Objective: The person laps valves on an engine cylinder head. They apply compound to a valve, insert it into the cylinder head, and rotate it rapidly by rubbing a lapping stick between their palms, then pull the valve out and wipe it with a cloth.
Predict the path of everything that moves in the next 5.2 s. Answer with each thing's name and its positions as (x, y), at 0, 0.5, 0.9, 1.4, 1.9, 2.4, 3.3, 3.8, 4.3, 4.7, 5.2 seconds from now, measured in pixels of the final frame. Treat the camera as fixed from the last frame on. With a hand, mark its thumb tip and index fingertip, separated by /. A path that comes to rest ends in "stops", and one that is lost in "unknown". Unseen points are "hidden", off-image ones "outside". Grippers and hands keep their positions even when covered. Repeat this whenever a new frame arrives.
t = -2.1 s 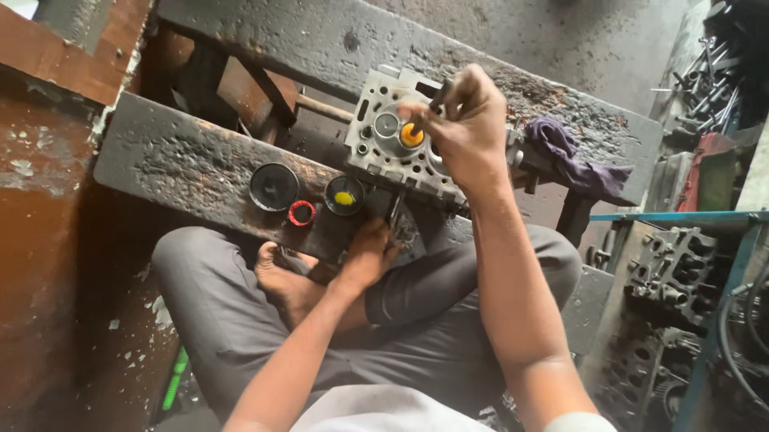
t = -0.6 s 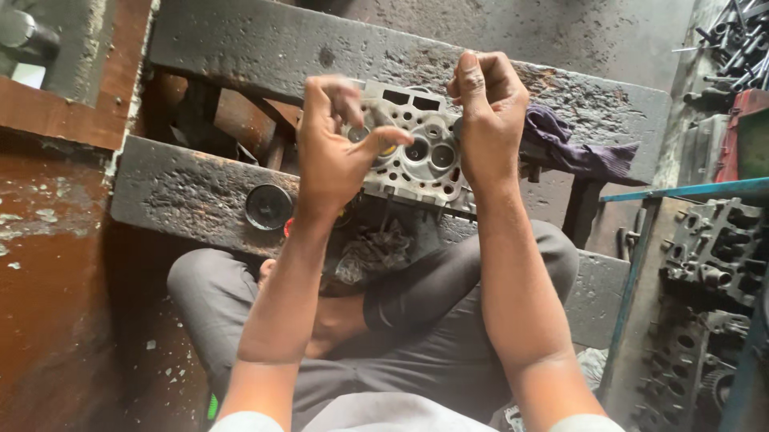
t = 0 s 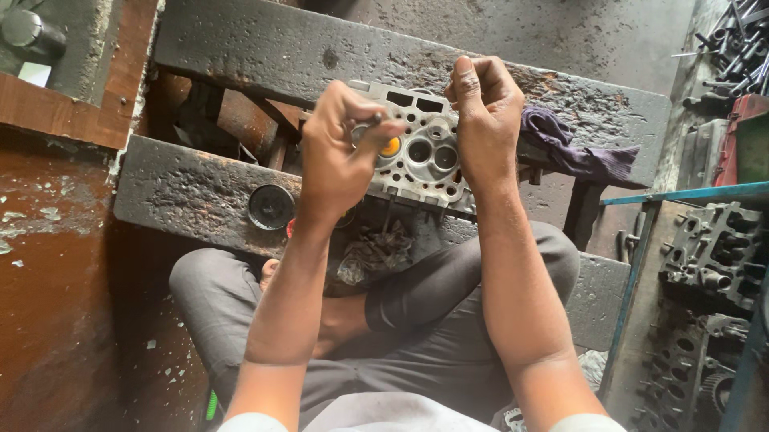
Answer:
lapping stick with orange suction cup: (382, 130) (381, 133) (385, 131) (406, 127) (400, 124) (366, 146) (413, 131) (375, 162) (401, 141) (403, 147) (380, 158)
left hand: (401, 119)/(377, 118) (393, 124)/(363, 121) (411, 163)/(367, 113) (430, 186)/(382, 89) (380, 127)/(378, 62) (334, 105)/(382, 56) (392, 255)/(375, 199) (408, 275)/(402, 252) (405, 265)/(399, 248) (403, 261)/(400, 249) (402, 259)/(399, 248)
right hand: (460, 64)/(456, 87) (445, 69)/(439, 92) (435, 52)/(419, 76) (444, 35)/(475, 1) (451, 53)/(467, 26) (396, 121)/(406, 76) (453, 33)/(435, 20) (389, 126)/(380, 127) (412, 124)/(411, 110) (400, 138)/(403, 129) (393, 143)/(388, 126)

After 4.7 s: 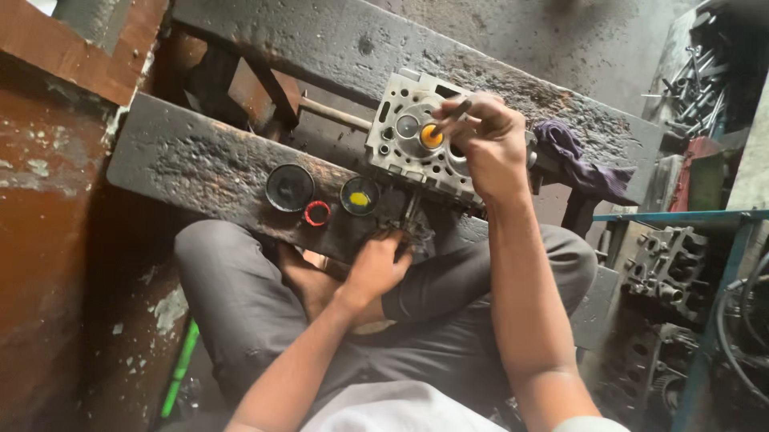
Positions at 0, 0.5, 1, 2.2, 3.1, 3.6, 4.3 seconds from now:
left hand: (407, 245)/(403, 233) (406, 242)/(403, 232) (403, 239)/(400, 233) (402, 238)/(401, 232) (398, 234)/(394, 229) (396, 232)/(392, 230) (395, 208)/(393, 201)
right hand: (442, 113)/(446, 105) (464, 107)/(456, 92) (443, 114)/(442, 106) (456, 114)/(451, 94) (441, 124)/(472, 94) (458, 112)/(444, 100) (487, 92)/(504, 81)

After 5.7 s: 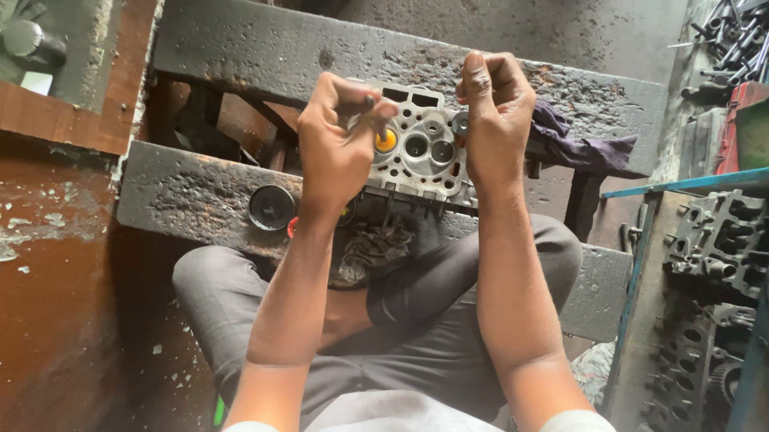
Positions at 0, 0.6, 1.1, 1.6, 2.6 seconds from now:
lapping stick with orange suction cup: (376, 121) (374, 127) (380, 129) (381, 131) (393, 132)
left hand: (390, 105)/(371, 102) (383, 110)/(370, 102) (385, 116)/(375, 108) (383, 123)/(376, 116) (364, 198)/(365, 111)
right hand: (473, 57)/(464, 79) (422, 59)/(422, 86) (411, 53)/(412, 81) (403, 59)/(404, 86) (449, 9)/outside

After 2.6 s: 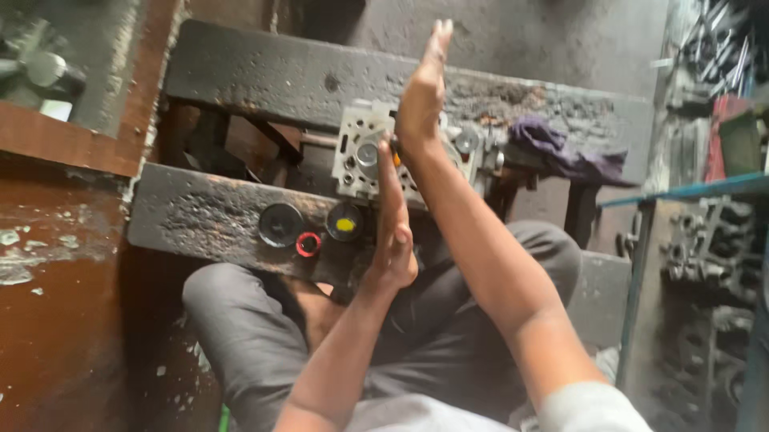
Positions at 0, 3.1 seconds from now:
right hand: (444, 33)/(445, 13) (386, 146)/(375, 133)

